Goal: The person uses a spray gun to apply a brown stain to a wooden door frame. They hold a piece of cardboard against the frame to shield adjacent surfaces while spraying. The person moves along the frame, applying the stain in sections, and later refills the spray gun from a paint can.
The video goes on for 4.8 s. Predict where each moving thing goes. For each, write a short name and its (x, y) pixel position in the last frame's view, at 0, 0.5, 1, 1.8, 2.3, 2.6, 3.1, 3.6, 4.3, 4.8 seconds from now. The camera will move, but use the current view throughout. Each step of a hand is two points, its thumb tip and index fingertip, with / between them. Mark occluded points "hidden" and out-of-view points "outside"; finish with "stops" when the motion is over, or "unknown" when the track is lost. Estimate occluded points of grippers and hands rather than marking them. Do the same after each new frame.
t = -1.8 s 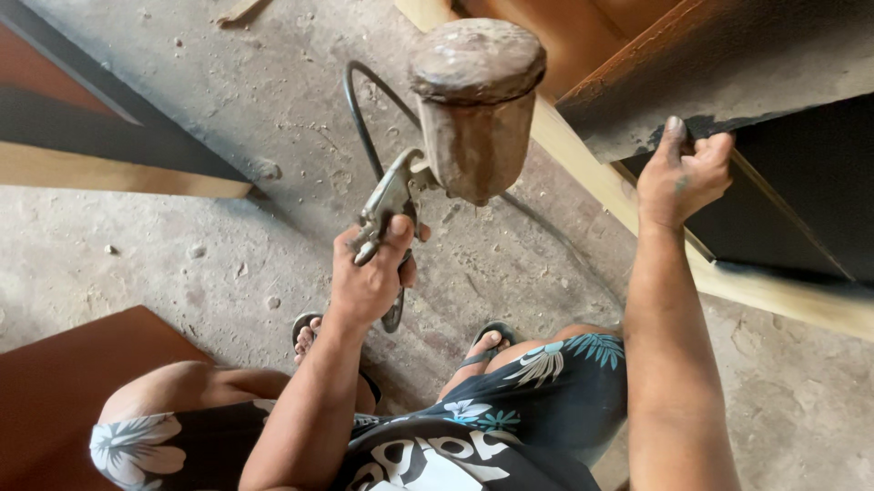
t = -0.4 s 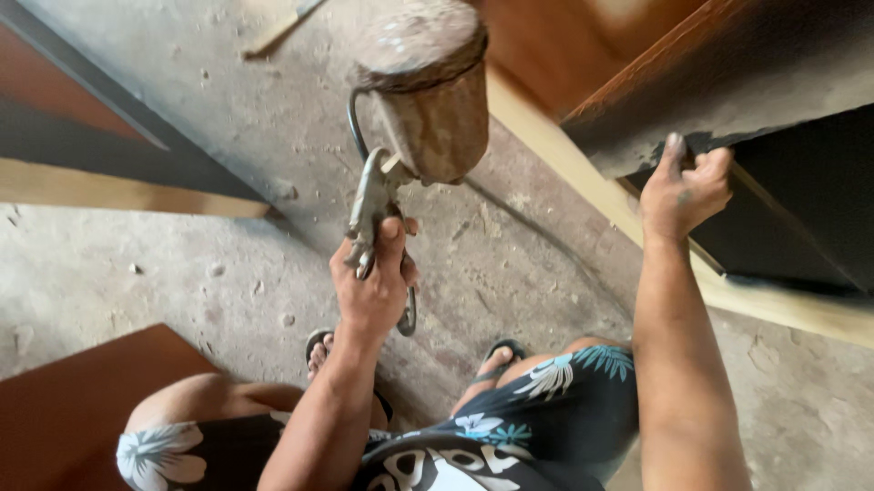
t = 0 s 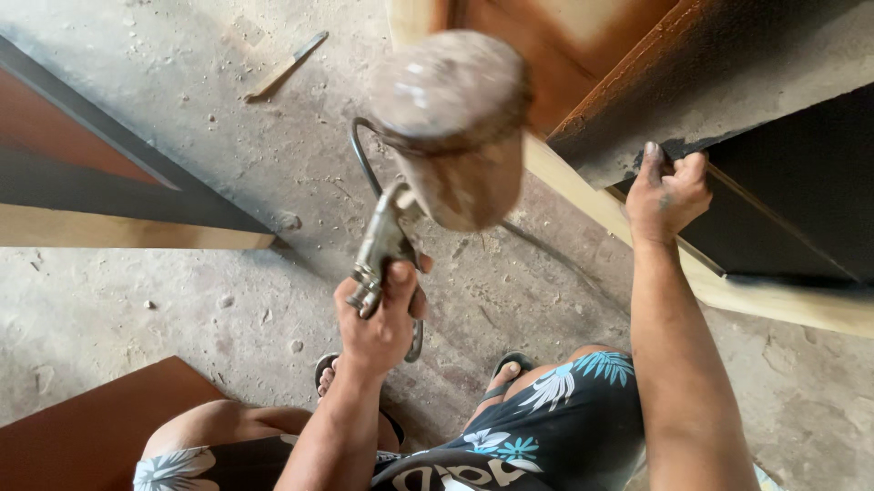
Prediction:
metal spray gun with paint cup: (430, 177) (373, 152) (483, 193) (453, 187) (359, 130) (446, 164) (442, 164) (494, 143) (507, 98) (448, 52)
paint-stained cardboard sheet: (710, 85) (710, 72) (726, 74) (710, 68) (707, 65) (707, 64) (705, 63) (712, 64) (706, 66) (703, 66)
left hand: (401, 262)/(420, 260) (367, 251)/(383, 247) (427, 280)/(438, 256) (409, 283)/(427, 261) (357, 258)/(375, 237) (396, 284)/(419, 270) (398, 282)/(419, 265) (421, 274)/(441, 244) (439, 272)/(454, 225) (404, 233)/(418, 205)

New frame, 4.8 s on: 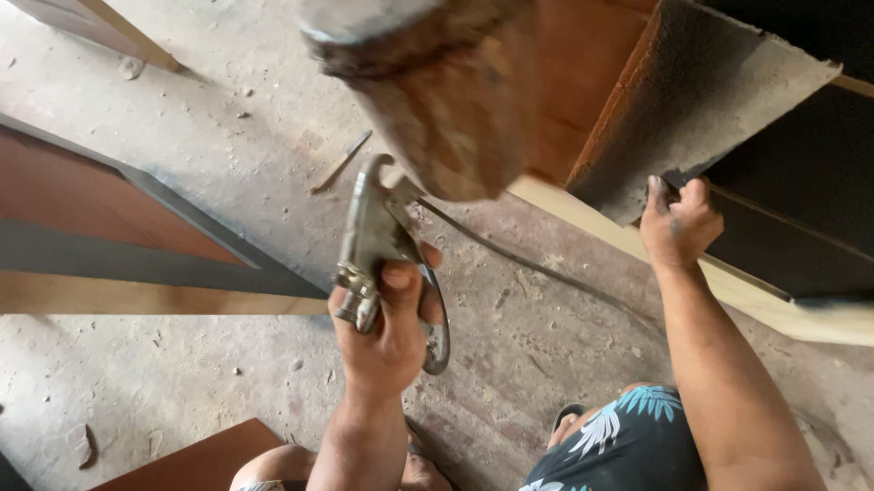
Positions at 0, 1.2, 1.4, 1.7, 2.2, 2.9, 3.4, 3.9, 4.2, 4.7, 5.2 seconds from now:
metal spray gun with paint cup: (417, 143) (453, 197) (440, 206) (413, 202) (429, 209) (409, 205) (460, 215) (472, 223) (467, 221) (421, 204) (367, 153)
paint-stained cardboard sheet: (690, 106) (693, 111) (681, 122) (669, 137) (672, 143) (666, 141) (666, 153) (667, 156) (668, 150) (678, 134) (689, 117)
left hand: (397, 268)/(413, 250) (417, 285)/(436, 287) (414, 280)/(433, 285) (395, 266)/(413, 272) (409, 269)/(426, 273) (399, 260)/(414, 256) (439, 272)/(452, 278) (455, 270)/(466, 286) (451, 267)/(465, 277) (420, 264)/(434, 270) (372, 232)/(392, 239)

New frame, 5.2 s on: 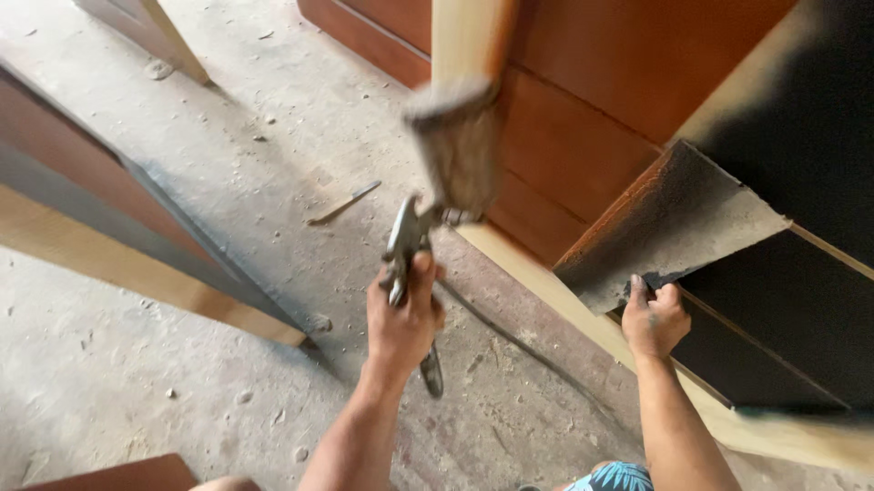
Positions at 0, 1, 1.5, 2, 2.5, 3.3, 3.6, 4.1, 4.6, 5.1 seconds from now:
metal spray gun with paint cup: (437, 191) (451, 206) (344, 144) (154, 184) hidden hidden hidden hidden hidden hidden
paint-stained cardboard sheet: (669, 229) (679, 240) (754, 300) (872, 376) hidden hidden hidden hidden (553, 173) (419, 254)
left hand: (426, 258)/(434, 269) (431, 273)/(441, 277) (362, 222)/(363, 223) (268, 266)/(284, 252) unknown
right hand: (633, 274)/(650, 287) (635, 283)/(646, 295) (709, 359)/(731, 381) outside unknown

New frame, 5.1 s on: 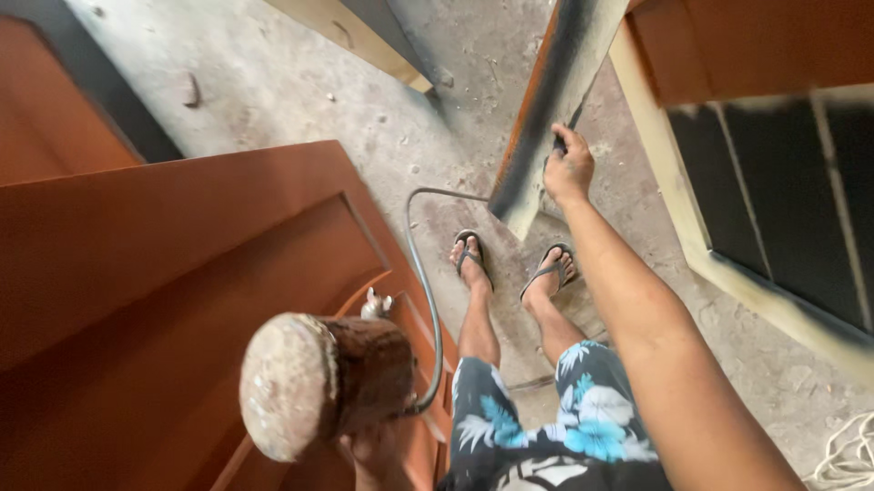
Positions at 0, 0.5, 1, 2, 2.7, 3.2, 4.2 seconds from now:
metal spray gun with paint cup: (341, 382) (398, 335) (388, 306) (381, 273) (366, 293) (437, 216) (495, 177)
paint-stained cardboard sheet: (560, 102) (500, 142) (574, 163) (654, 291) (652, 289) (681, 255) (681, 203)
left hand: (384, 391)/(372, 376) (440, 354)/(416, 341) (445, 333)/(423, 318) (409, 324)/(406, 316) (409, 331)/(409, 316) (462, 257)/(459, 253) (493, 217)/(494, 211)
right hand: (559, 146)/(557, 122) (528, 137)/(524, 122) (592, 160)/(589, 157) (670, 334)/(689, 308) (683, 342)/(691, 324) (711, 290)/(718, 280) (699, 225)/(699, 221)

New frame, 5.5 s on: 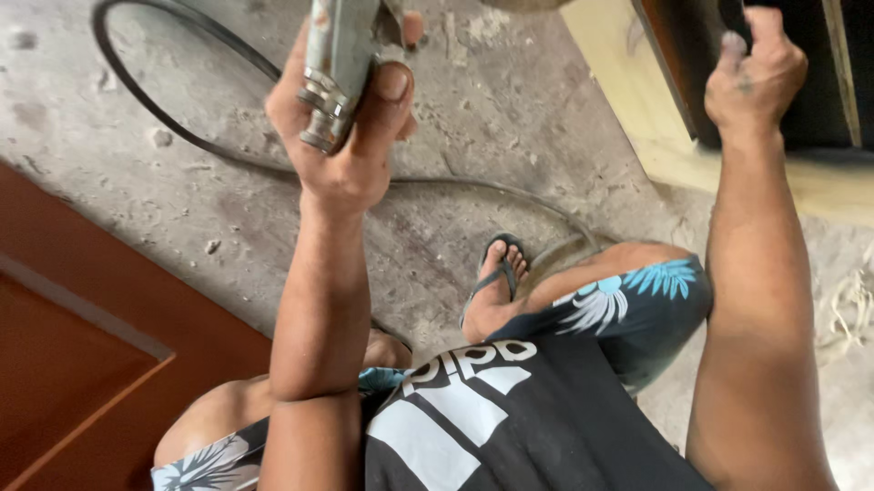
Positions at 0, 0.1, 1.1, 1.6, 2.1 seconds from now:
metal spray gun with paint cup: (348, 55) (347, 66) (342, 109) (356, 114) (367, 104)
paint-stained cardboard sheet: (690, 61) (684, 69) hidden hidden (685, 79)
left hand: (394, 73)/outside (395, 79)/(376, 7) (397, 92)/(399, 92) (412, 91)/(415, 100) (421, 91)/(423, 93)

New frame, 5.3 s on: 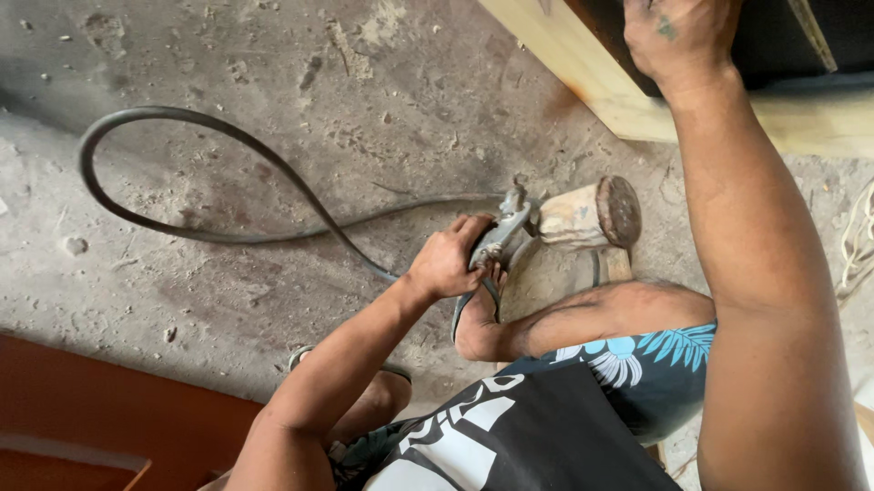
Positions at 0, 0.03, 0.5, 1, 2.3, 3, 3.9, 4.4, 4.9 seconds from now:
metal spray gun with paint cup: (553, 222) (553, 220) (583, 265) (585, 261) (480, 163) (345, 80) (516, 210) (547, 248) (481, 177)
paint-stained cardboard sheet: (608, 27) (604, 21) (604, 26) (602, 27) outside outside outside outside outside
left hand: (487, 264)/(490, 218) (488, 264)/(491, 218) (497, 285)/(512, 241) (499, 291)/(516, 240) (424, 220)/(414, 191) (344, 177)/(341, 169) (456, 257)/(459, 229) (474, 281)/(484, 251) (425, 235)/(427, 225)

